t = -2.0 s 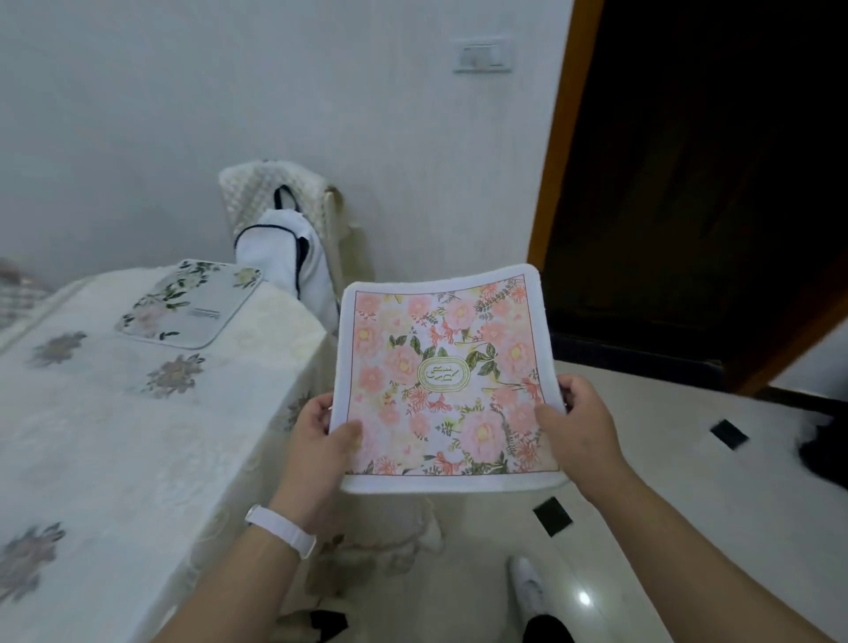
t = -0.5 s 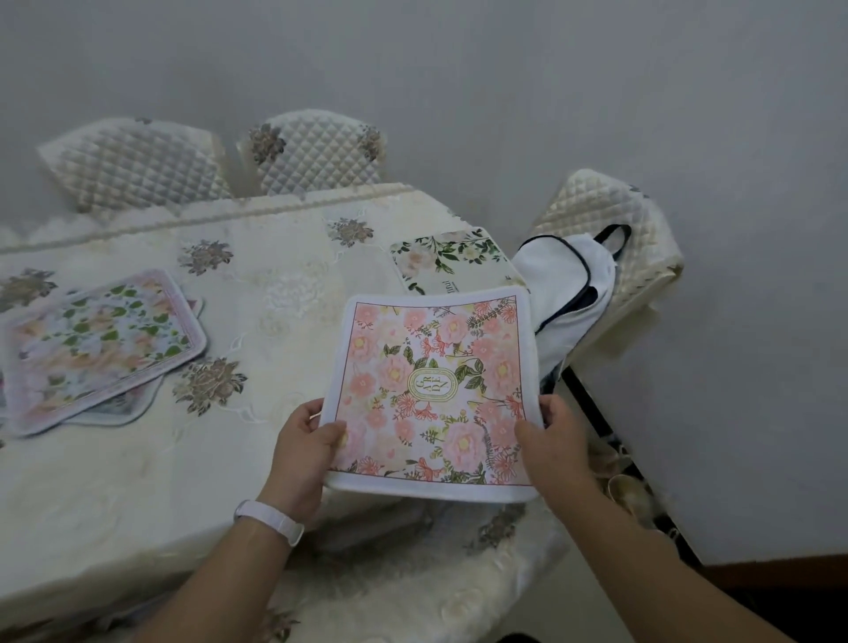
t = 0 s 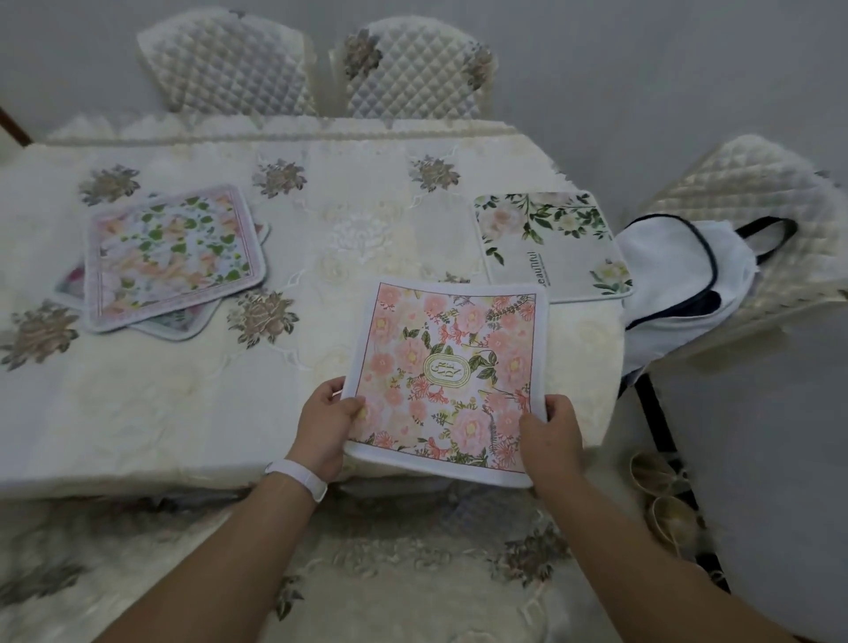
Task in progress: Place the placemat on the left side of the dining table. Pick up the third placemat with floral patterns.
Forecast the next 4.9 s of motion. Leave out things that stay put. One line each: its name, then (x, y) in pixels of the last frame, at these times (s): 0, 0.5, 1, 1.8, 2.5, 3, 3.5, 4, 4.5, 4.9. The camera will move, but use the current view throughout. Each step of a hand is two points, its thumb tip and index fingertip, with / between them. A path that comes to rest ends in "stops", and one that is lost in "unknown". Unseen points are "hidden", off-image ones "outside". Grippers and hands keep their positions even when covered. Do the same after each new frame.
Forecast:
pink floral placemat: (447, 373) (473, 366) (446, 367) (413, 385) (418, 384) (419, 379) (420, 377) (414, 358) stops
left hand: (360, 398)/(358, 382) (409, 430)/(407, 415) (422, 454)/(404, 417) (342, 452)/(336, 427) (350, 494)/(333, 443) (352, 488)/(335, 438) (359, 477)/(339, 436) (315, 491)/(303, 445) outside outside
right hand: (532, 417)/(532, 405) (537, 422)/(542, 413) (461, 448)/(468, 439) (511, 431)/(511, 408) (490, 477)/(498, 415) (496, 464)/(503, 415) (502, 463)/(505, 417) (449, 436)/(435, 402) (304, 541)/(283, 501) outside

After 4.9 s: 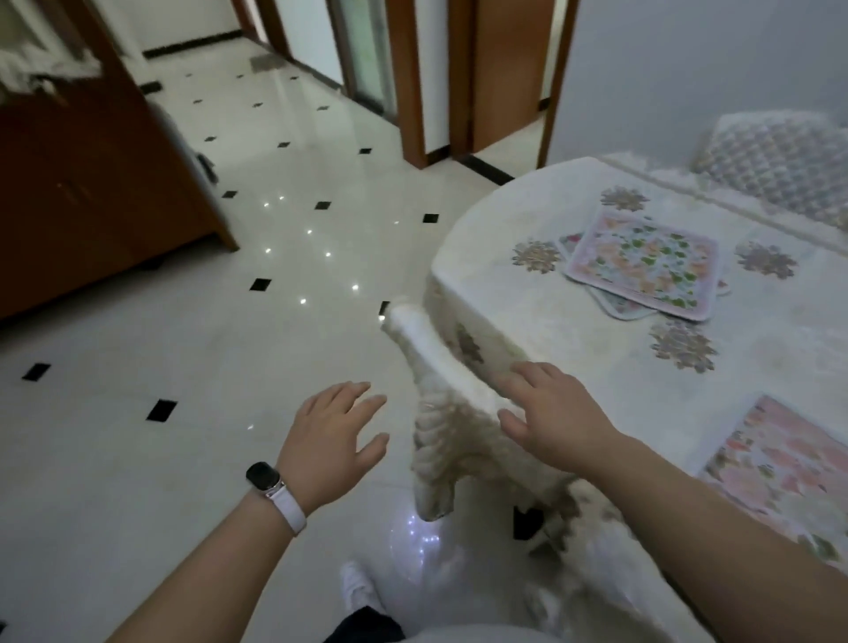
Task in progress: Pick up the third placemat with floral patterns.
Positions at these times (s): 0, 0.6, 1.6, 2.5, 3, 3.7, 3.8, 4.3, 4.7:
left hand: (380, 437)/(378, 406) (171, 335)/(181, 319) (298, 177)/(306, 173) (367, 115)/(382, 117) (452, 117)/(467, 120) (548, 146)/(565, 157) (558, 152)/(575, 165) (599, 168)/(609, 180) (603, 190)/(613, 207)
right hand: (504, 411)/(501, 389) (274, 298)/(284, 278) (364, 174)/(374, 168) (397, 129)/(414, 127) (482, 143)/(500, 145) (543, 179)/(563, 188) (547, 187)/(566, 197) (569, 192)/(582, 207) (566, 227)/(573, 247)

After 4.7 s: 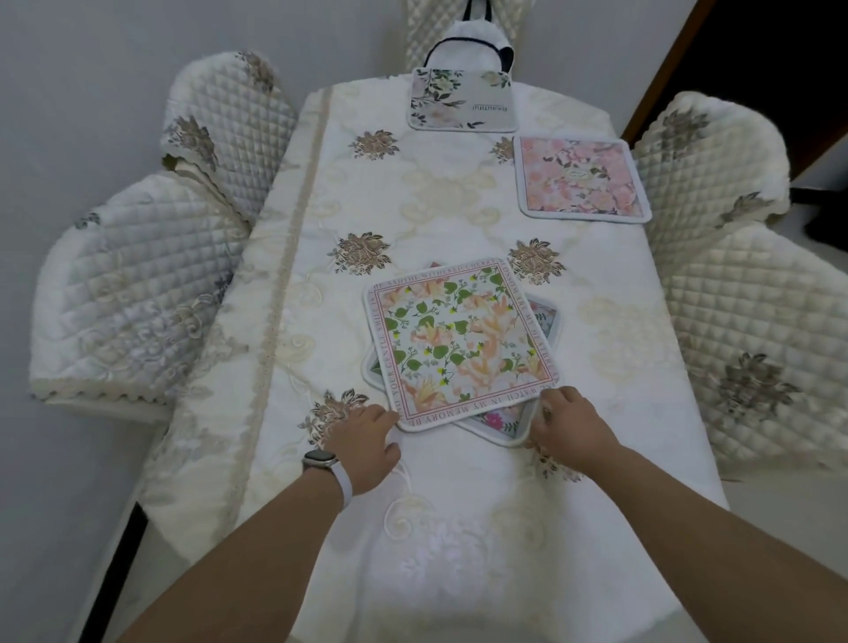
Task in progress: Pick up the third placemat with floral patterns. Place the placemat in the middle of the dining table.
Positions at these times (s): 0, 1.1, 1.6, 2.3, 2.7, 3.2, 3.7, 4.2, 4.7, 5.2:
placemat with peach lilies and green leaves: (460, 339) (463, 350) (443, 372) (354, 356) (236, 390) outside outside outside (2, 180) (141, 132)
left hand: (395, 442)/(394, 419) (401, 404)/(400, 379) (361, 436)/(363, 403) (248, 499)/(234, 466) (111, 595)/(80, 564) outside outside outside outside (3, 147)/outside
right hand: (535, 419)/(541, 396) (537, 385)/(551, 387) (521, 426)/(534, 429) (470, 442)/(475, 421) (378, 461)/(374, 441) (88, 488)/(77, 477) outside outside (36, 221)/(34, 207) (116, 184)/(119, 174)

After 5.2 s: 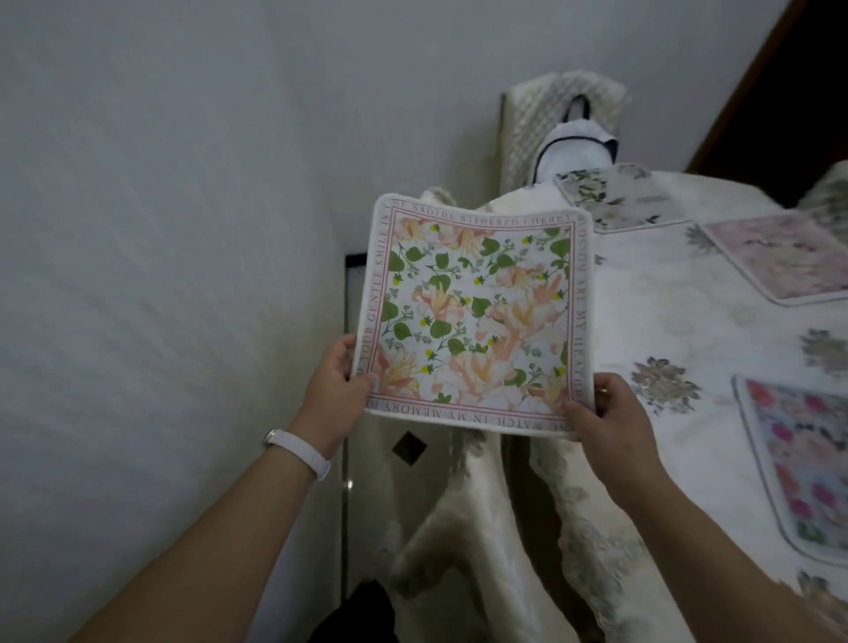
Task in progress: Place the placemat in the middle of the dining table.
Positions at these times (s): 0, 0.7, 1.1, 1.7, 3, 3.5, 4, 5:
placemat with peach lilies and green leaves: (474, 314) (558, 284) (630, 277) (616, 268) (572, 224) (577, 240) (559, 268) (554, 276)
left hand: (374, 375)/(376, 342) (456, 294)/(464, 273) (519, 273)/(530, 252) (514, 258)/(529, 235) (502, 197)/(516, 186) (512, 207)/(527, 200) (504, 234)/(517, 228) (492, 251)/(523, 238)
right hand: (563, 401)/(572, 390) (596, 357)/(610, 350) (658, 361)/(674, 354) (647, 347)/(662, 341) (560, 269)/(562, 275) (560, 280)/(562, 282) (541, 302)/(543, 303) (511, 298)/(553, 314)

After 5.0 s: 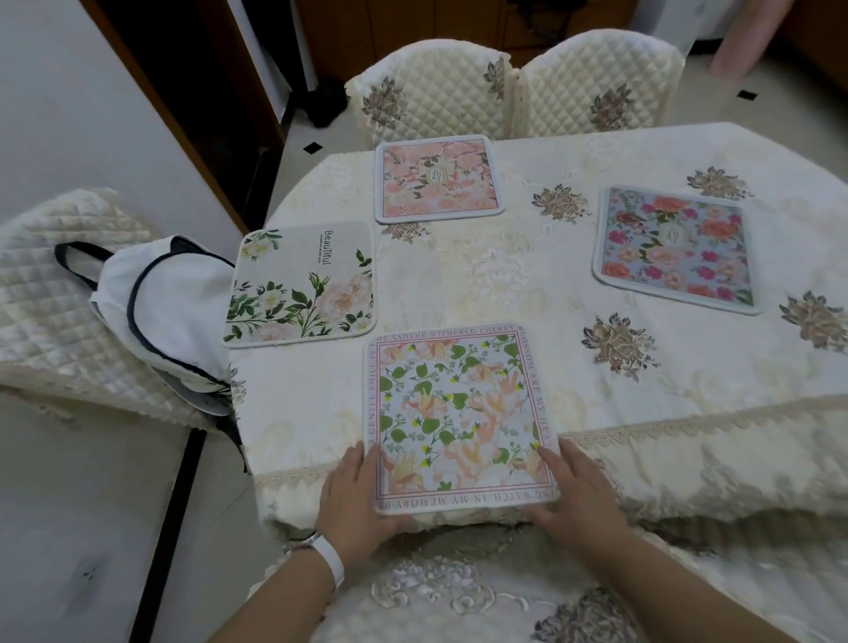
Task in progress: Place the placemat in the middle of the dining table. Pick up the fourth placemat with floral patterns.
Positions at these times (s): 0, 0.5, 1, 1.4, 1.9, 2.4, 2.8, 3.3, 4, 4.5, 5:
placemat with peach lilies and green leaves: (457, 415) (459, 414) (465, 414) (463, 413) (466, 397) stops
left hand: (419, 515)/(373, 441) (421, 514)/(377, 439) (419, 510)/(388, 446) (419, 511)/(388, 447) (418, 428)/(417, 405) (601, 447)/(564, 398) (765, 434)/(707, 393) (778, 419)/(730, 382) outside outside outside
right hand: (520, 502)/(540, 442) (531, 501)/(544, 446) (537, 499)/(551, 446) (536, 501)/(548, 449) (576, 442)/(584, 408) (759, 412)/(741, 372) outside outside outside outside outside

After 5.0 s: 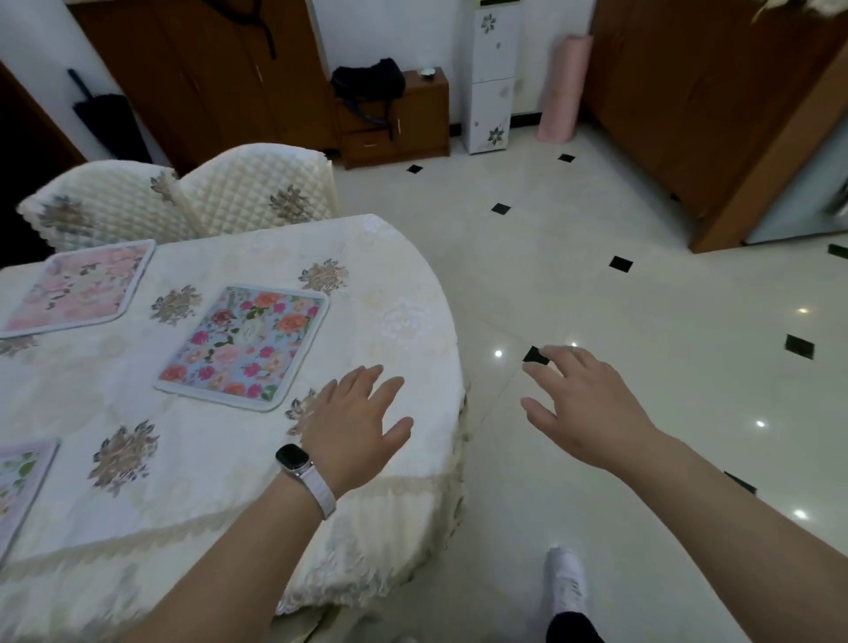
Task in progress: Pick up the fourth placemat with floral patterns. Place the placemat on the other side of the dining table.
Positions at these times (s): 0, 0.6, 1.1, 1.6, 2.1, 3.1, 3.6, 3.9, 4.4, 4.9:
blue placemat with pink roses: (246, 342) (246, 342) (246, 342) (246, 342) (246, 342) (253, 341) (254, 340) (261, 334) (276, 324) (293, 284)
left hand: (407, 417)/(397, 380) (507, 319)/(475, 304) (427, 269)/(406, 269) (322, 293)/(301, 305) (287, 361)/(269, 380) (276, 377)/(274, 409) (281, 350)/(276, 367) (297, 336)/(291, 354) (316, 343)/(303, 348) (325, 319)/(307, 318)
right hand: (527, 400)/(533, 376) (616, 287)/(603, 273) (500, 230)/(487, 230) (379, 232)/(368, 229) (309, 276)/(296, 279) (230, 298)/(208, 297) (234, 297)/(214, 295) (244, 288)/(238, 285) (295, 278)/(304, 277) (325, 239)/(321, 246)

